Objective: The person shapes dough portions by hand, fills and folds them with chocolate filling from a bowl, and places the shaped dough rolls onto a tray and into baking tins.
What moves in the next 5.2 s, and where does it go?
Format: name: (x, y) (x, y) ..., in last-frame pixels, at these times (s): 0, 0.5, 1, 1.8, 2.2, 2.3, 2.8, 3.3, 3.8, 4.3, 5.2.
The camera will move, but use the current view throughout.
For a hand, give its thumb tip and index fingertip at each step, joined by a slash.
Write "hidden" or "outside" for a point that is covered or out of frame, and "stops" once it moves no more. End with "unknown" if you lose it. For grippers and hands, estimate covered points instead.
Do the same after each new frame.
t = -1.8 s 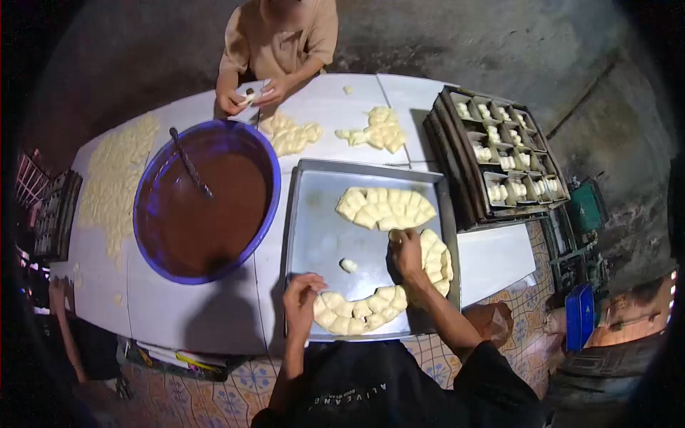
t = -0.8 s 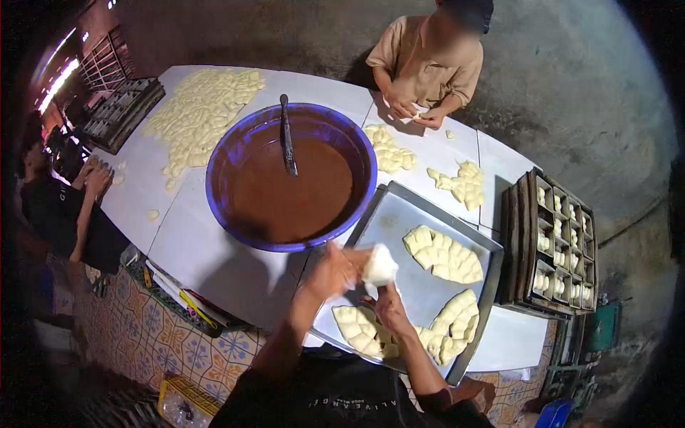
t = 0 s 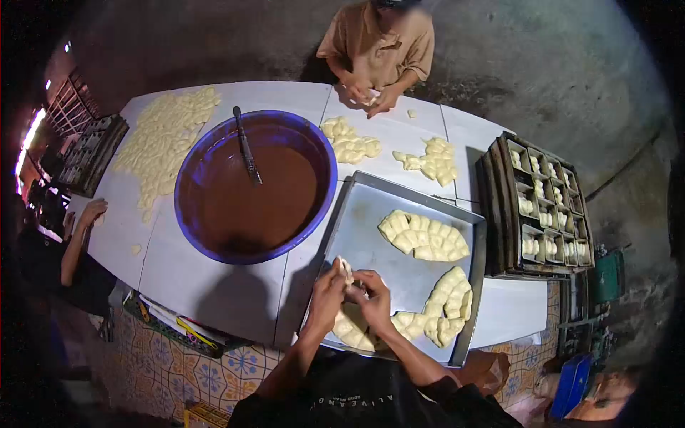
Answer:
pale dough portion: (345, 272) (372, 304) (395, 279) (388, 275) stops
pale dough portion: hidden hidden hidden (376, 328) (378, 297) (363, 295) (335, 251) (306, 241) (358, 281) (375, 306) (399, 271)
left hand: (342, 270)/(344, 261) (368, 298)/(361, 287) (349, 293)/(347, 277) (357, 323)/(369, 306) (365, 298)/(367, 284) (358, 296)/(360, 286) (267, 224)/(323, 225) (296, 232)/(306, 228) (359, 288)/(357, 267) (374, 298)/(368, 299) (343, 290)/(343, 285)
right hand: (353, 283)/(351, 274) (373, 299)/(371, 290) (387, 287)/(386, 270) (379, 327)/(382, 320) (380, 296)/(378, 283) (371, 286)/(367, 276) (357, 308)/(340, 265) (353, 273)/(343, 258) (366, 289)/(368, 276) (378, 295)/(381, 281) (384, 282)/(394, 263)

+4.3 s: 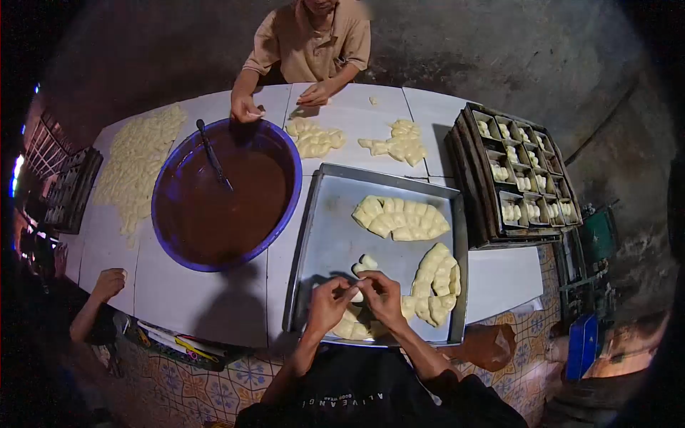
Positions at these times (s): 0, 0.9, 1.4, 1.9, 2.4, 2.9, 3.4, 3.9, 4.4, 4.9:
pale dough portion: (359, 269) (361, 267) (393, 281) (586, 182) hidden hidden hidden hidden hidden hidden
pale dough portion: (369, 261) (370, 258) (399, 282) (589, 183) hidden hidden hidden hidden hidden hidden
pale dough portion: (356, 293) (377, 256) (399, 282) (587, 182) hidden hidden hidden hidden hidden hidden
pale dough portion: hidden hidden hidden hidden hidden hidden hidden (309, 298) (363, 275) (328, 290)
pale dough portion: hidden hidden hidden hidden hidden hidden (419, 252) (444, 233) (410, 249) (384, 260)
left hand: (354, 285)/(349, 287) (322, 281)/(322, 276) (349, 292)/(344, 285) (418, 279)/(418, 279) (380, 300)/(380, 301) (330, 323)/(331, 320) (383, 294)/(383, 275) (323, 289)/(330, 279) (353, 277)/(344, 250) (295, 292)/(322, 281)
right hand: (358, 281)/(358, 268) (364, 268)/(371, 248) (404, 280)/(398, 257) (581, 180)/(594, 174) (556, 187)/(560, 187) (423, 293)/(416, 280) (415, 260)/(419, 248) (433, 241)/(439, 225) (358, 277)/(359, 258) (321, 296)/(313, 261)

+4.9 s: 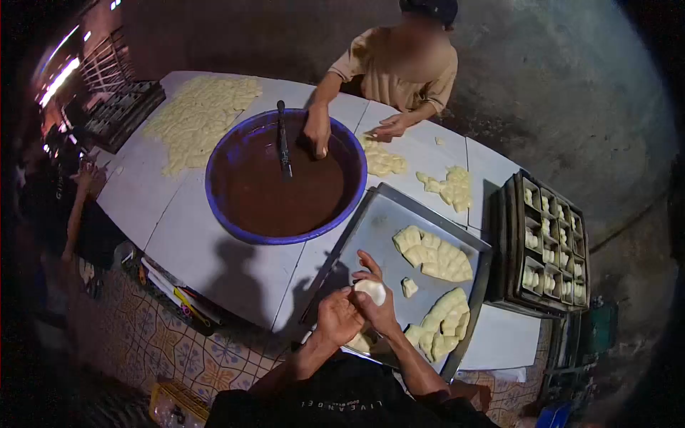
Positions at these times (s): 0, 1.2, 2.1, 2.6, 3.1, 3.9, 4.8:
pale dough portion: (369, 291) (364, 279) (364, 307) (364, 315) (383, 294) stops
pale dough portion: (409, 287) (409, 287) (409, 287) (409, 287) (408, 284) (377, 295) (350, 262)
left hand: (334, 284)/(362, 282) (363, 285)/(366, 269) (366, 297)/(367, 300) (366, 307)/(364, 292) (365, 301)/(371, 290) (372, 288)/(372, 288) (326, 216)/(348, 234)
right hand: (359, 294)/(359, 262) (367, 295)/(371, 279) (370, 306)/(369, 297) (366, 312)/(361, 298) (407, 289)/(408, 279) (370, 291)/(372, 271) (367, 270)/(357, 261)

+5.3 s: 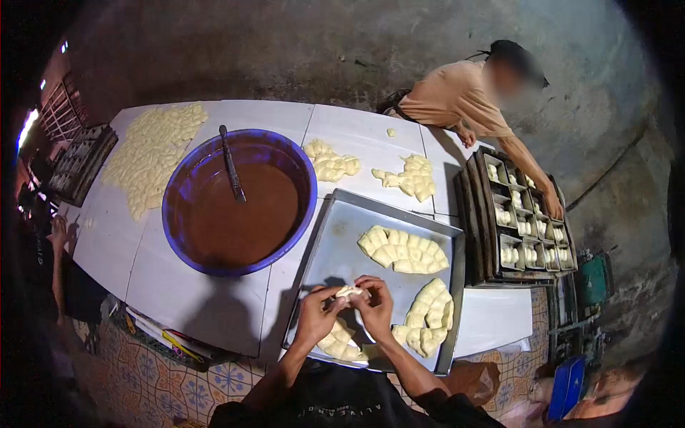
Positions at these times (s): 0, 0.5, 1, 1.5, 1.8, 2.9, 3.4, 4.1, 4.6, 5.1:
pale dough portion: (348, 292) (348, 323) (362, 288) (372, 284) (365, 293) hidden hidden hidden hidden hidden
pale dough portion: hidden hidden hidden hidden hidden (341, 314) (345, 302) (267, 217) (281, 240) (332, 289)
left hand: (344, 297)/(340, 286) (350, 313)/(337, 287) (319, 301)/(319, 287) (317, 312)/(319, 303) (324, 307)/(326, 299) (336, 298)/(349, 293) (335, 305)/(336, 292) (251, 201)/(268, 206) (275, 226)/(278, 239) (332, 294)/(327, 279)
right hand: (352, 293)/(353, 284) (350, 312)/(346, 299) (372, 289)/(370, 277) (376, 281)/(373, 275) (378, 288)/(373, 280) (354, 323)/(348, 311) (343, 299)/(343, 286) (349, 310)/(345, 257) (337, 286)/(331, 267) (338, 304)/(334, 289)

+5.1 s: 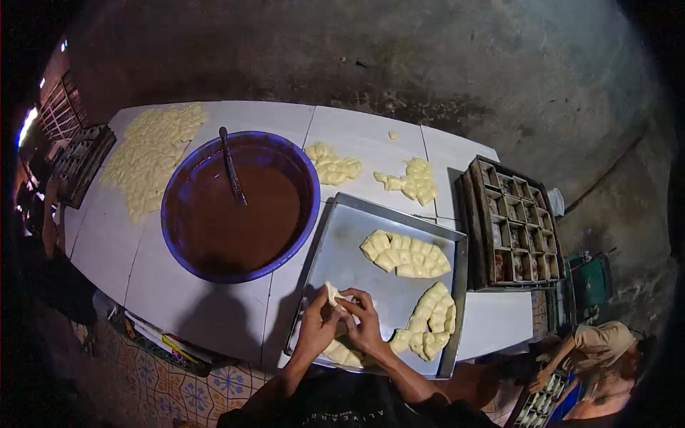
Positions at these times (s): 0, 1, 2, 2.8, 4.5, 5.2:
pale dough portion: (361, 307) (361, 307) (361, 307) (377, 303) hidden (500, 270)
pale dough portion: hidden (369, 302) (369, 302) (377, 303) hidden (500, 270)
pale dough portion: (336, 295) (377, 293) (391, 300) (379, 304) hidden (500, 270)
pale dough portion: hidden hidden (347, 324) (316, 325) (323, 253) (323, 284)
left hand: (337, 301)/(331, 286) (328, 315)/(327, 304) (337, 309)/(350, 301) (312, 313)/(321, 311) (287, 242)/(307, 241) (279, 251)/(320, 266)
right hand: (342, 310)/(339, 296) (383, 301)/(380, 284) (362, 329)/(356, 311) (377, 305)/(379, 297) (363, 293)/(364, 255) (345, 284)/(329, 280)

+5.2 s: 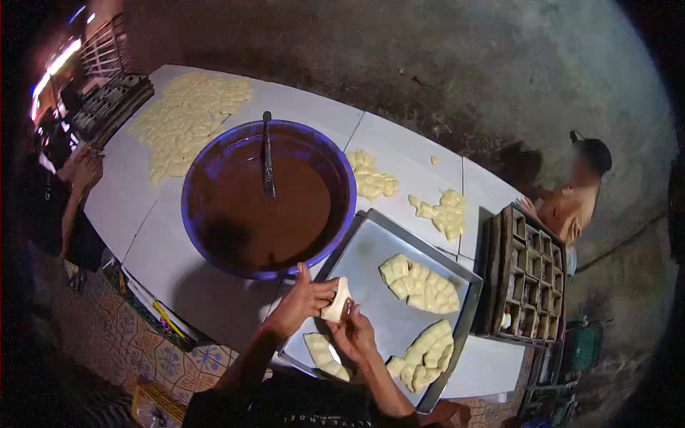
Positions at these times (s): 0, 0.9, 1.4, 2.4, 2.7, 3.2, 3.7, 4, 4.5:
pale dough portion: (336, 300) (354, 348) (351, 315) stops
pale dough portion: hidden hidden hidden (323, 344) (340, 351) (301, 321) (355, 337) (358, 339) hidden
left hand: (303, 262)/(340, 283) (352, 342)/(347, 322) (287, 322)/(289, 320) (340, 341)/(344, 344) (334, 317)/(338, 330) (287, 302)/(304, 283) (355, 337)/(353, 330) (345, 330)/(355, 328) (310, 228)/(290, 248)
right hand: (358, 305)/(342, 296) (360, 336)/(362, 323) (360, 329)/(362, 311) (415, 337)/(432, 320) (351, 362)/(351, 345) (349, 346)/(354, 325) (355, 332)/(356, 323) (344, 343)/(343, 322) (359, 321)/(373, 285)

